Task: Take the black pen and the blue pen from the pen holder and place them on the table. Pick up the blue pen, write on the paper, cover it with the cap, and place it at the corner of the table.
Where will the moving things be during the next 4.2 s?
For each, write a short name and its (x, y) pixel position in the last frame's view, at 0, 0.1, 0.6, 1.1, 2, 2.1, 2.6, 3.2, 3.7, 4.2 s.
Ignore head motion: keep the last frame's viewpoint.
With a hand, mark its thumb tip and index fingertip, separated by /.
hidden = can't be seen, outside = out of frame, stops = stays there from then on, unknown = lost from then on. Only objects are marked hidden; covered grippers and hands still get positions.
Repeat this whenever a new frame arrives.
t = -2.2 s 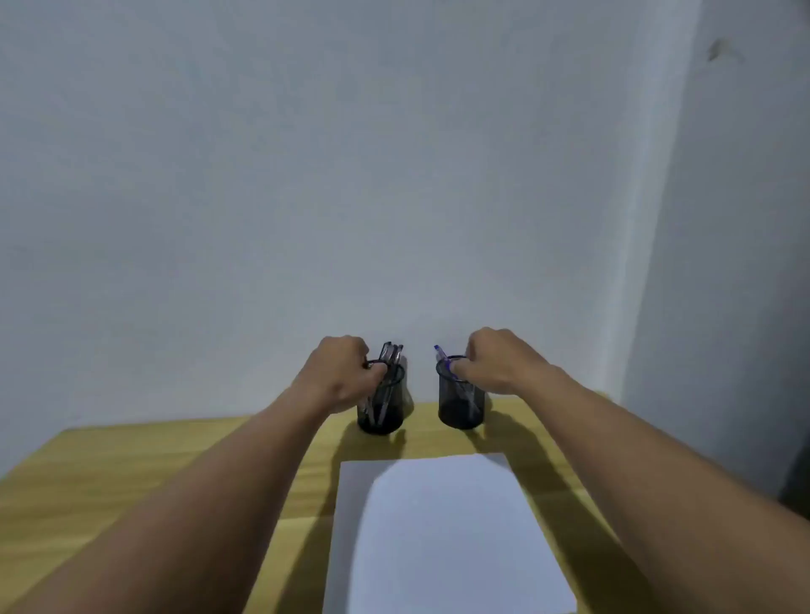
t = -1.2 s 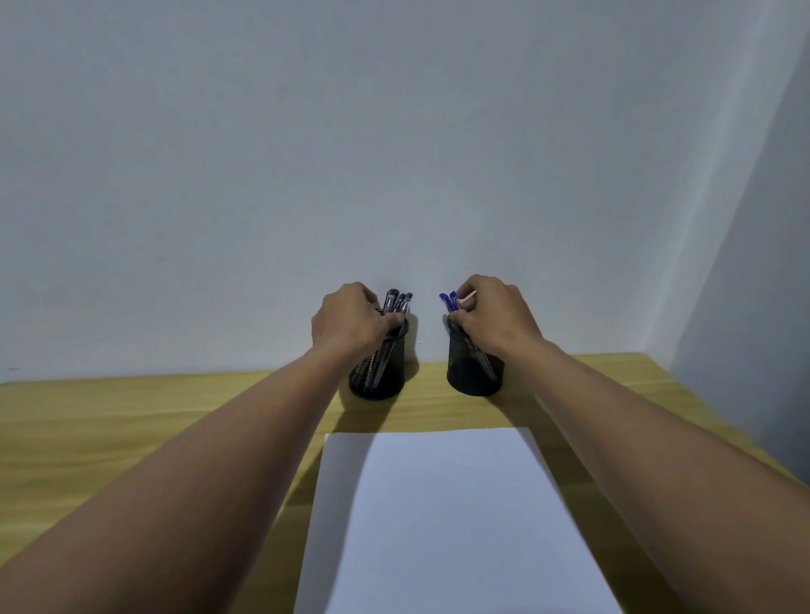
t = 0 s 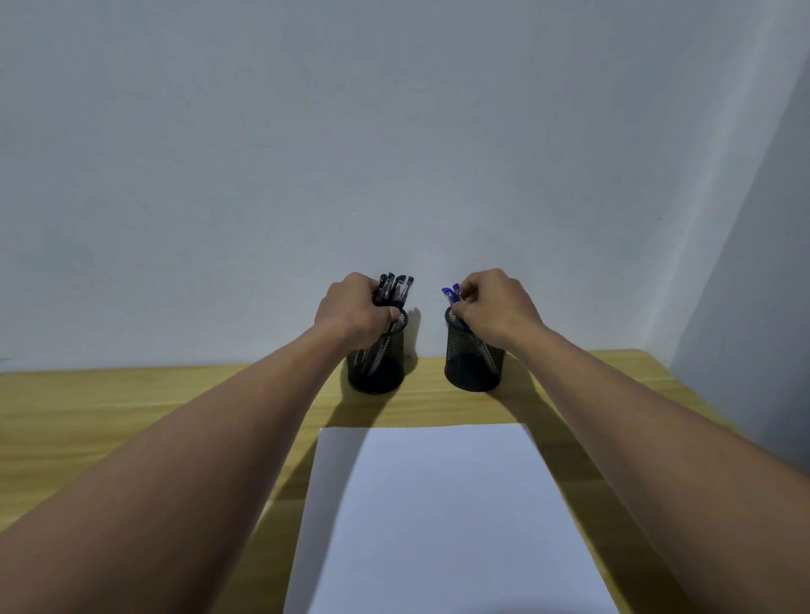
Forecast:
bunch of black pens: (385, 324) (385, 316) (391, 263) (365, 271) (395, 386) (397, 386) (394, 389) (402, 388) (377, 388) (377, 388)
blue pen: (470, 330) (469, 327) (478, 287) (513, 272) (472, 406) (473, 408) (476, 406) (492, 411) (501, 370) (513, 349)
blue pen: (476, 328) (475, 324) (486, 284) (533, 266) (474, 405) (475, 407) (477, 409) (485, 415) stops
blue pen cap: hidden hidden hidden hidden hidden hidden hidden (453, 410) (449, 392) (443, 363)
left hand: (395, 312)/(383, 314) (396, 302)/(387, 305) (405, 248)/(403, 241) (381, 261)/(397, 232) (382, 390)/(399, 372) (387, 407)/(397, 379) (390, 402)/(395, 382) (426, 408)/(420, 386) (453, 378)/(459, 380) (449, 377)/(451, 359)
right hand: (462, 307)/(459, 308) (463, 303)/(459, 303) (471, 257)/(466, 251) (492, 236)/(468, 214) (466, 396)/(444, 373) (468, 398)/(449, 374) (485, 398)/(466, 393) (501, 402)/(490, 405) (503, 368)/(492, 364) (464, 347)/(462, 359)

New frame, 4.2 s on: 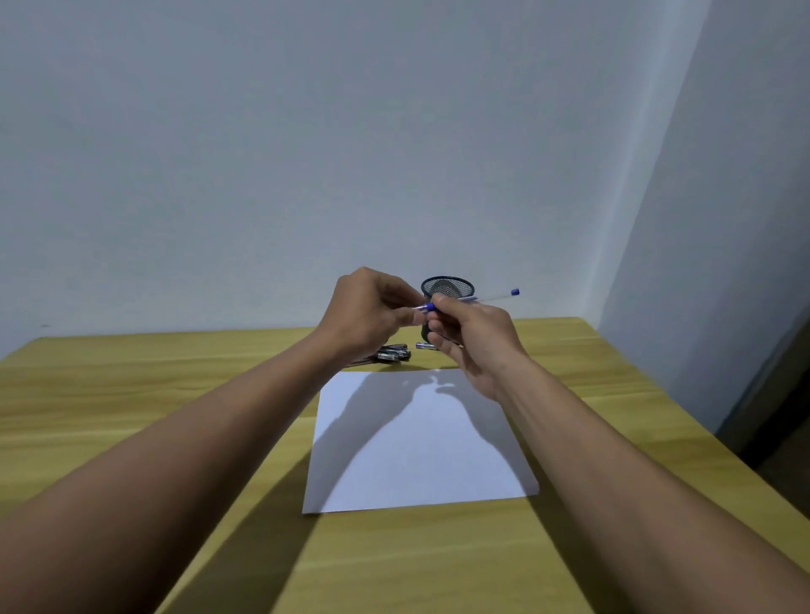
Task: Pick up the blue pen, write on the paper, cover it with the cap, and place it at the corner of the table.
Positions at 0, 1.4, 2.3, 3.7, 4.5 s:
blue pen: (464, 300) (410, 336) (381, 350) (372, 356) (390, 337)
blue pen cap: (416, 309) (319, 347) (301, 373) stops
left hand: (421, 319)/(422, 308) (303, 351)/(312, 346) (323, 415)/(308, 398) (320, 414)/(308, 386) (298, 365)/(288, 361)
right hand: (431, 300)/(430, 308) (381, 334)/(381, 346) (355, 357)/(354, 367) (346, 361)/(350, 370) (367, 338)/(364, 343)

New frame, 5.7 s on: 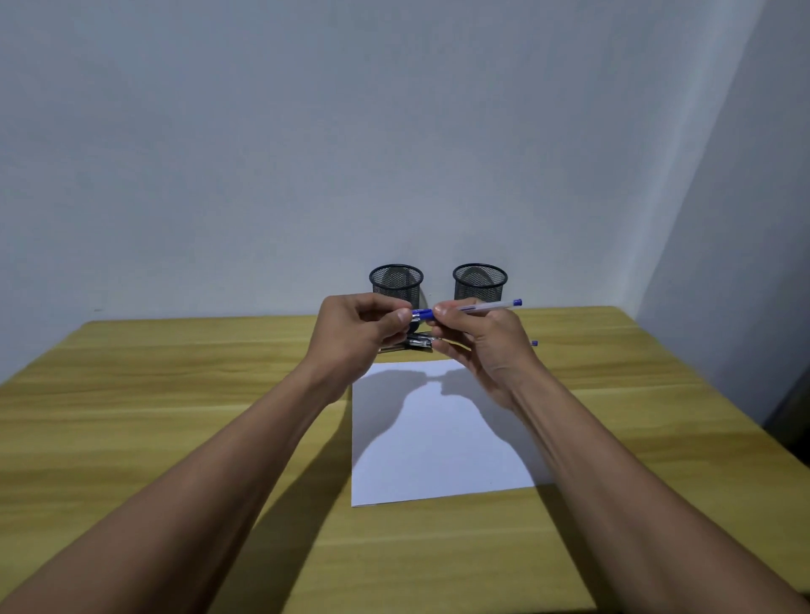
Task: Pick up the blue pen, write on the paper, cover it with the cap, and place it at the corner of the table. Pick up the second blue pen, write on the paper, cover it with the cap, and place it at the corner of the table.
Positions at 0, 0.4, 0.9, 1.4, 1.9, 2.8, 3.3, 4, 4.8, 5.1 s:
blue pen: (464, 309) (445, 297) (483, 300) (618, 313) (629, 324) (630, 334) stops
blue pen: (487, 342) (487, 342) (487, 342) (487, 342) (487, 342) (487, 342) (510, 333) (500, 302) (433, 310) (440, 322)
blue pen cap: (413, 315) (392, 304) (432, 302) (578, 297) (603, 309) (600, 312) stops
blue pen cap: hidden hidden (458, 332) (458, 332) (458, 332) hidden hidden (445, 307) (382, 319) (359, 333)
left hand: (406, 316)/(408, 313) (389, 302)/(393, 301) (429, 301)/(434, 302) (565, 318)/(551, 306) (629, 355)/(597, 340) (526, 335)/(520, 327) (474, 332)/(484, 329) (450, 312)/(449, 306) (384, 317)/(387, 316) (344, 336)/(355, 331)
right hand: (433, 310)/(436, 310) (435, 299)/(432, 293) (491, 307)/(484, 301) (630, 320)/(626, 316) (641, 323)/(633, 327) (552, 324)/(552, 312) (547, 332)/(539, 337) (475, 299)/(472, 303) (403, 311)/(404, 313) (414, 324)/(412, 330)

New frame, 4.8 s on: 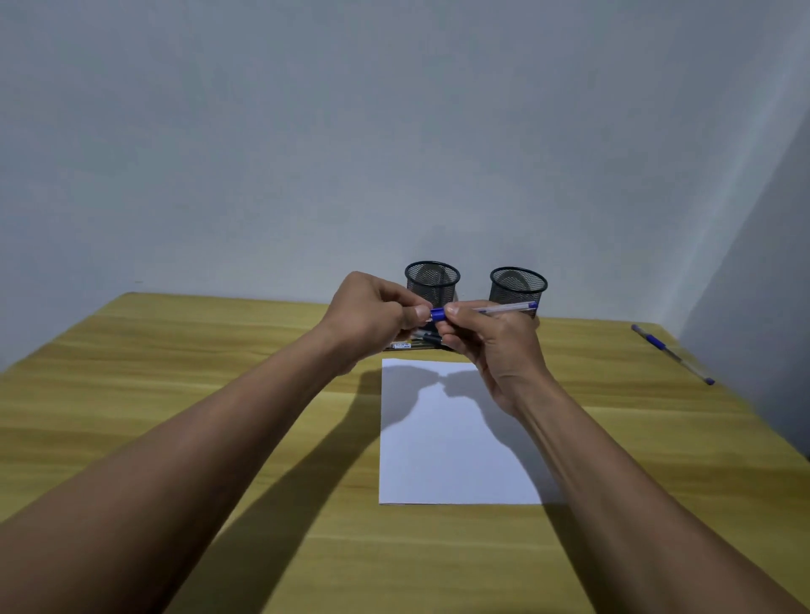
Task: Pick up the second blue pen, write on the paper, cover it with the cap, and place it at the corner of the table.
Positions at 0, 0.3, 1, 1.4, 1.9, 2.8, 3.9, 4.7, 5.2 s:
blue pen: (478, 310) (484, 324) (459, 359) (433, 354) (431, 359) (452, 348) (503, 322) (514, 321) (551, 329)
blue pen cap: (421, 315) (395, 327) (373, 359) (368, 358) (368, 358) (368, 358) (433, 323) (453, 326) (499, 313)
left hand: (425, 313)/(428, 313) (380, 329)/(391, 325) (378, 370)/(372, 354) (390, 402)/(372, 374) (389, 400)/(372, 375) (390, 400)/(372, 373) (430, 329)/(434, 323) (453, 333)/(455, 326) (503, 319)/(504, 310)
right hand: (445, 309)/(445, 311) (454, 324)/(451, 329) (432, 360)/(427, 369) (406, 359)/(407, 368) (404, 365)/(410, 375) (424, 353)/(425, 361) (479, 317)/(482, 316) (500, 322)/(501, 314) (570, 341)/(568, 335)

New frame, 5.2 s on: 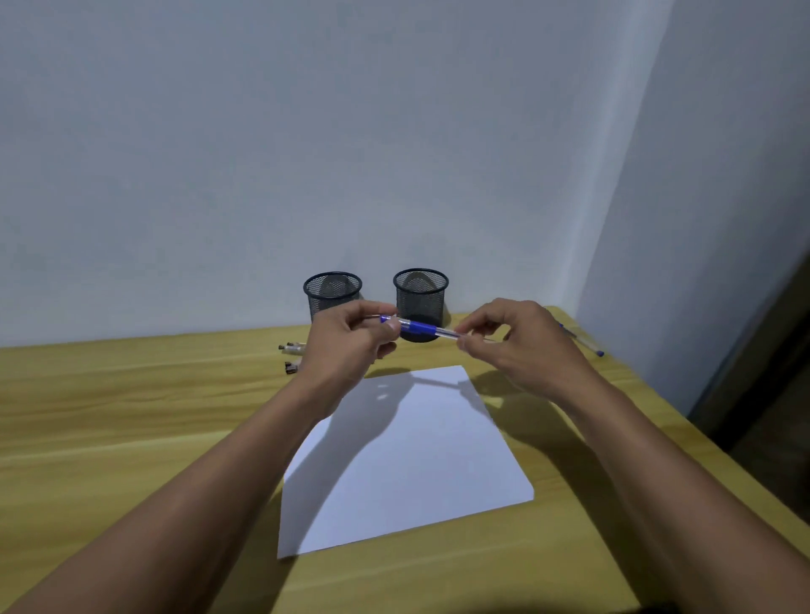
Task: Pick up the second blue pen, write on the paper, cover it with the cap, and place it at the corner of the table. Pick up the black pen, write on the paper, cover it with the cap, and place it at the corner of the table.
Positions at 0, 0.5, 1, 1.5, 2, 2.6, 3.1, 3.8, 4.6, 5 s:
blue pen: (438, 330) (579, 343) (565, 342) (561, 342) stops
black pen: hidden hidden hidden hidden (343, 349) (330, 351) (330, 335) (369, 312) (346, 326) (342, 327)
blue pen cap: (392, 320) (547, 321) (542, 322) (537, 321) stops
black pen cap: hidden hidden hidden hidden hidden hidden hidden (311, 320) (284, 335) (279, 340)
left hand: (394, 326)/(396, 317) (537, 352)/(520, 332) (551, 362)/(527, 336) (499, 349)/(487, 328) (305, 343)/(307, 334) (285, 356)/(303, 353) (295, 324)/(306, 320) (309, 324)/(314, 320) (280, 323)/(288, 332) (273, 331)/(282, 342)
right hand: (461, 340)/(457, 334) (586, 348)/(578, 352) (573, 337)/(572, 341) (527, 327)/(524, 320) (375, 352)/(369, 354) (368, 348)/(351, 342) (343, 337)/(343, 337) (337, 314)/(341, 316) (314, 325)/(320, 328) (309, 331)/(306, 331)

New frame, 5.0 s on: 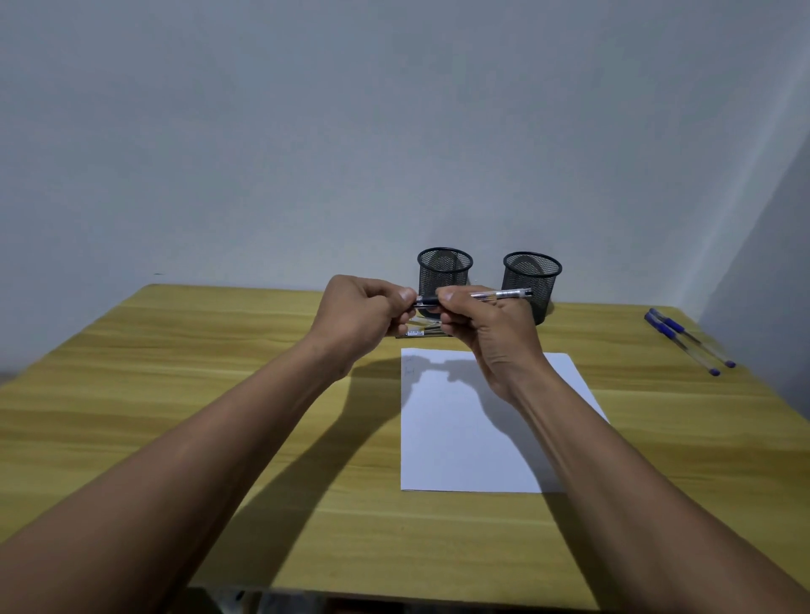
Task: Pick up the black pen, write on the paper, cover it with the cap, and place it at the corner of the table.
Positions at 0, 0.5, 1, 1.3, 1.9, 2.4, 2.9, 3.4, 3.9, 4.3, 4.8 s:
black pen: (472, 296) (461, 309) (473, 315) (464, 341) (452, 354) (450, 355) (452, 359) (457, 357) (470, 348) (484, 330) (522, 327)
black pen cap: (413, 301) (403, 313) (375, 331) (381, 342) (381, 350) (381, 350) (381, 350) (381, 350) (381, 350) (388, 343) (437, 331)
left hand: (407, 292)/(413, 303) (394, 304)/(401, 316) (366, 332)/(369, 329) (385, 344)/(385, 343) (403, 398)/(389, 377) (403, 399)/(387, 373) (404, 396)/(387, 371) (404, 396)/(387, 371) (404, 395)/(388, 371) (387, 338)/(374, 337) (428, 333)/(433, 328)
right hand: (441, 296)/(440, 295) (430, 307)/(429, 306) (441, 316)/(439, 319) (439, 340)/(435, 346) (424, 359)/(426, 368) (424, 356)/(424, 370) (424, 363)/(429, 375) (432, 361)/(436, 373) (442, 350)/(439, 359) (458, 327)/(452, 334) (490, 326)/(489, 324)

